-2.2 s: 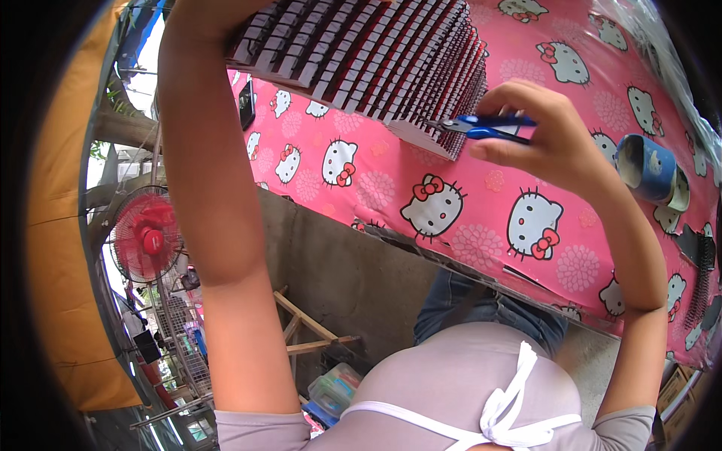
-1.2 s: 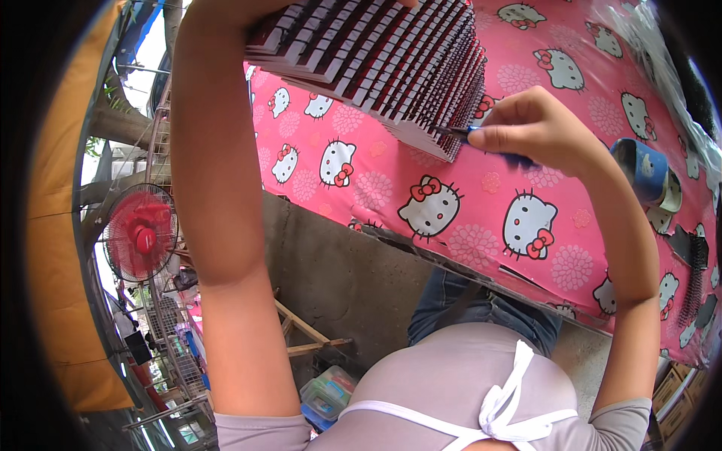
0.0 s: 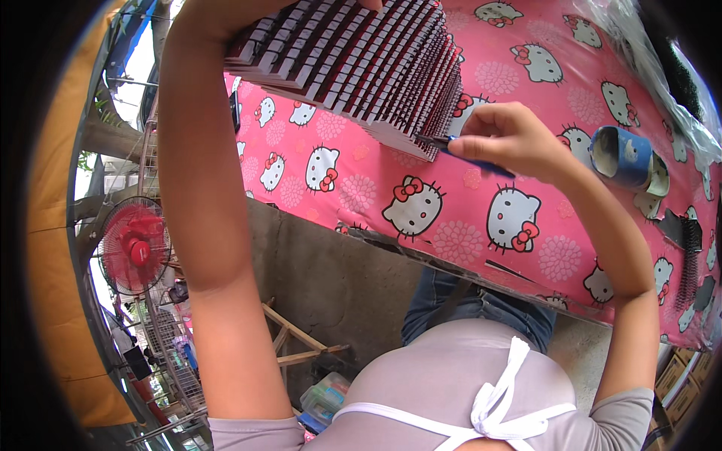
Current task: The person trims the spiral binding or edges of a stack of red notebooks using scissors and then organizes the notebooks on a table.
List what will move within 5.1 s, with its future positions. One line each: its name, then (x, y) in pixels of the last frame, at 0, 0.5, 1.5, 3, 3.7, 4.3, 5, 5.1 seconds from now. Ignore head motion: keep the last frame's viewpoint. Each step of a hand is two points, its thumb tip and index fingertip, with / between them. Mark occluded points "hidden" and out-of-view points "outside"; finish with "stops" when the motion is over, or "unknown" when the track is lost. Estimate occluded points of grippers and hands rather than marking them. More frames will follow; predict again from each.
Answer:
blue-handled cutting pliers: (459, 150) (470, 159) (486, 144) (473, 150) (473, 157) (476, 156) (462, 156) (467, 159)
right hand: (457, 153)/(468, 142) (452, 143)/(464, 158) (476, 157)/(478, 125) (465, 164)/(470, 138) (464, 164)/(472, 140) (474, 162)/(475, 135) (470, 164)/(477, 140) (477, 165)/(477, 135)

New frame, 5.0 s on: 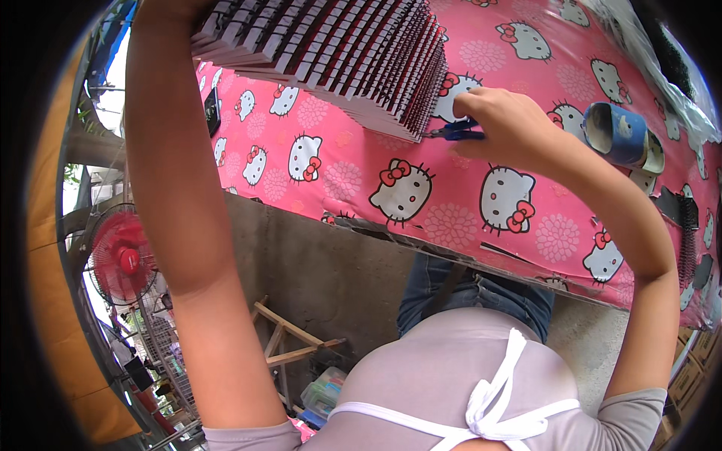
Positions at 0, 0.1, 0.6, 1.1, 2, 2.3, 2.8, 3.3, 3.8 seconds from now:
stack of red spiral notebooks: (337, 53) (343, 53) (344, 52) (345, 52) (344, 26) (375, 11) (414, 13) (389, 23) (376, 17)
blue-handled cutting pliers: (457, 131) (463, 133) (462, 148) (453, 144) (512, 242) (529, 271) stops
left hand: outside outside outside outside (253, 83)/(288, 74) (321, 91)/(363, 87) (439, 140)/(419, 124) (308, 73)/(335, 64) (375, 146)/(396, 122)
right hand: (461, 145)/(468, 121) (470, 145)/(468, 114) (451, 138)/(473, 135) (458, 153)/(466, 127) (489, 205)/(503, 148) (447, 79)/(416, 97) (481, 41)/(457, 59) (499, 88)/(465, 109) (440, 4)/(415, 21)

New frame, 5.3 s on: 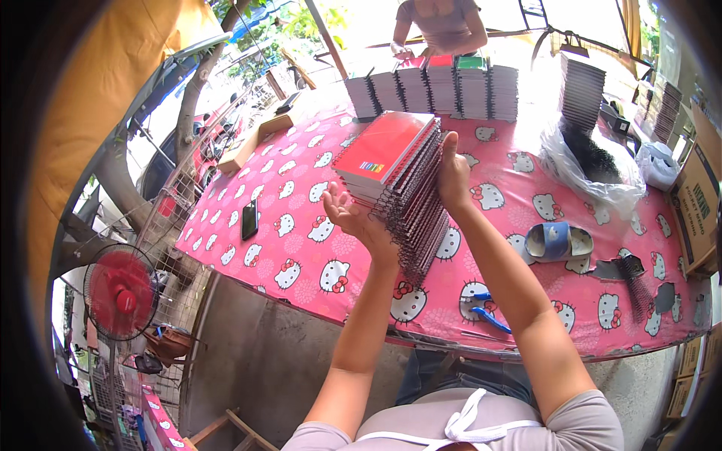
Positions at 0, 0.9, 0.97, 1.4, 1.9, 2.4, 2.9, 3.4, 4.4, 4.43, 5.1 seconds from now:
blue-handled cutting pliers: (484, 308) (491, 298) (488, 299) (476, 244) (411, 207) (439, 205) (438, 210) (443, 215) (443, 224) (444, 225) (424, 226)
left hand: (350, 197)/(325, 189) (365, 201)/(366, 201) (390, 196)/(375, 203) (399, 206)/(366, 219) (396, 206)/(376, 219) (393, 209)/(375, 224) (397, 210)/(377, 219) (397, 212)/(380, 219) (388, 216)/(381, 211) (389, 216)/(383, 213) (397, 221)/(389, 227)
right hand: (454, 130)/(436, 169) (481, 320)/(499, 277) (481, 323)/(500, 281) (483, 250)/(488, 223) (426, 215)/(441, 176) (427, 215)/(469, 190) (429, 224)/(472, 206) (426, 226)/(467, 201) (429, 233)/(468, 209) (430, 232)/(468, 204) (419, 234)/(460, 211)

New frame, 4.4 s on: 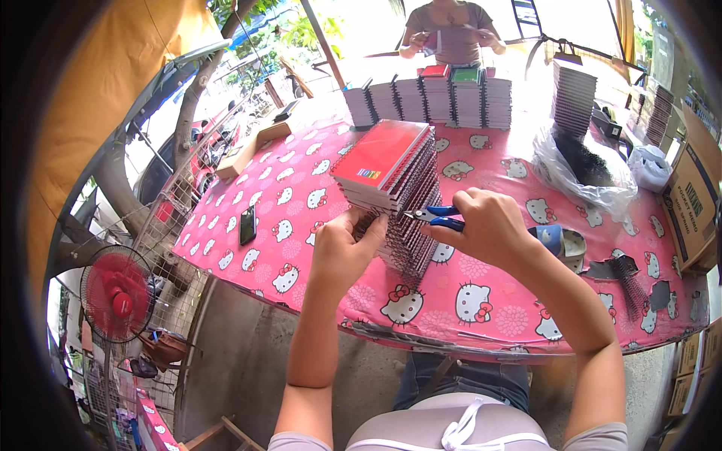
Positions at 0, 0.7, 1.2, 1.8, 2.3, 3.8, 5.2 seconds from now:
blue-handled cutting pliers: (440, 216) (428, 219) (433, 228) (442, 238) (444, 240) (434, 253) (435, 249)
bunch of black spiral offcuts: (363, 227) (369, 231) (375, 235) (374, 243) (370, 245) (377, 259) (382, 261)
left hand: (387, 219)/(380, 216) (394, 224)/(386, 230) (400, 230)/(393, 234) (397, 241)/(393, 240) (394, 243)/(383, 234) (402, 257)/(381, 242) (407, 260)/(386, 247)
right hand: (426, 234)/(462, 207) (415, 236)/(454, 214) (419, 244)/(455, 227) (426, 251)/(459, 229) (429, 250)/(462, 231) (429, 268)/(458, 254) (429, 265)/(454, 236)

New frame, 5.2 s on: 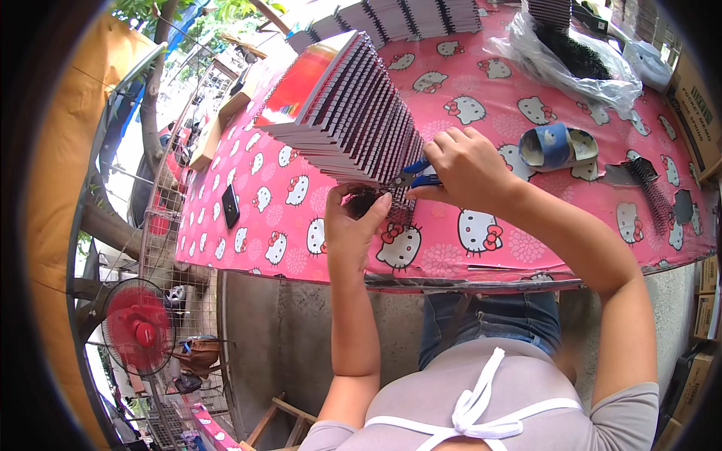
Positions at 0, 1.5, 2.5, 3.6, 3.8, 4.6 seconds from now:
blue-handled cutting pliers: (419, 175) (424, 188) (437, 195) (433, 197) (440, 202) (439, 204)
bunch of black spiral offcuts: (360, 204) (361, 208) (367, 215) (381, 217) (381, 220) (393, 223)
left hand: (387, 195)/(362, 186) (386, 199)/(361, 191) (390, 208)/(366, 200) (403, 213)/(379, 204) (402, 215)/(378, 206) (407, 216)/(387, 212)
right hand: (415, 196)/(438, 155) (424, 205)/(454, 187) (430, 214)/(459, 190) (432, 208)/(455, 185) (437, 217)/(461, 196) (441, 223)/(462, 201)

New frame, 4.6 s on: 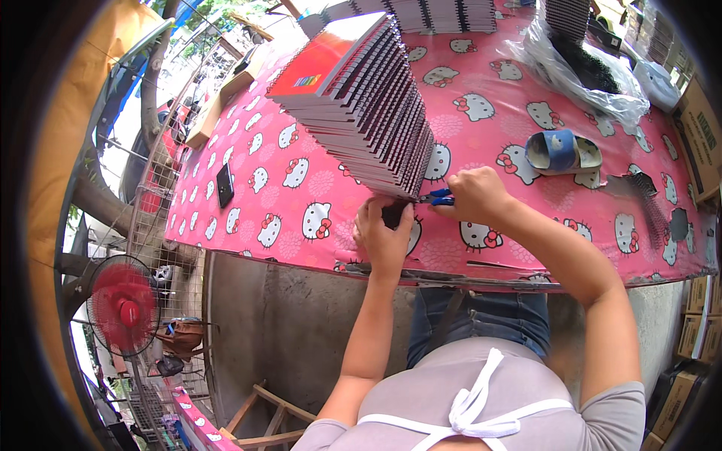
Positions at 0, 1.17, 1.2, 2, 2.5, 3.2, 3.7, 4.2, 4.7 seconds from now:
blue-handled cutting pliers: (440, 197) (438, 191) (438, 191) (436, 192) (437, 189) (496, 170) (601, 118) (615, 142) (613, 139)
bunch of black spiral offcuts: (393, 213) (398, 212) (400, 212) (391, 209) (400, 213) (420, 233) (445, 222) (478, 217) (529, 95)
left hand: (407, 207)/(387, 201) (413, 208)/(400, 197) (414, 210)/(402, 200) (418, 215)/(406, 210) (417, 214)/(400, 201) (433, 236)/(422, 218) (473, 237)/(457, 201) (487, 211)/(482, 201) (520, 71)/(529, 76)
right hand: (441, 217)/(463, 196) (439, 209)/(453, 174) (438, 209)/(453, 174) (438, 210)/(450, 173) (439, 206)/(450, 172) (482, 184)/(505, 175) (616, 106)/(580, 111) (633, 131)/(605, 127) (631, 130)/(602, 125)

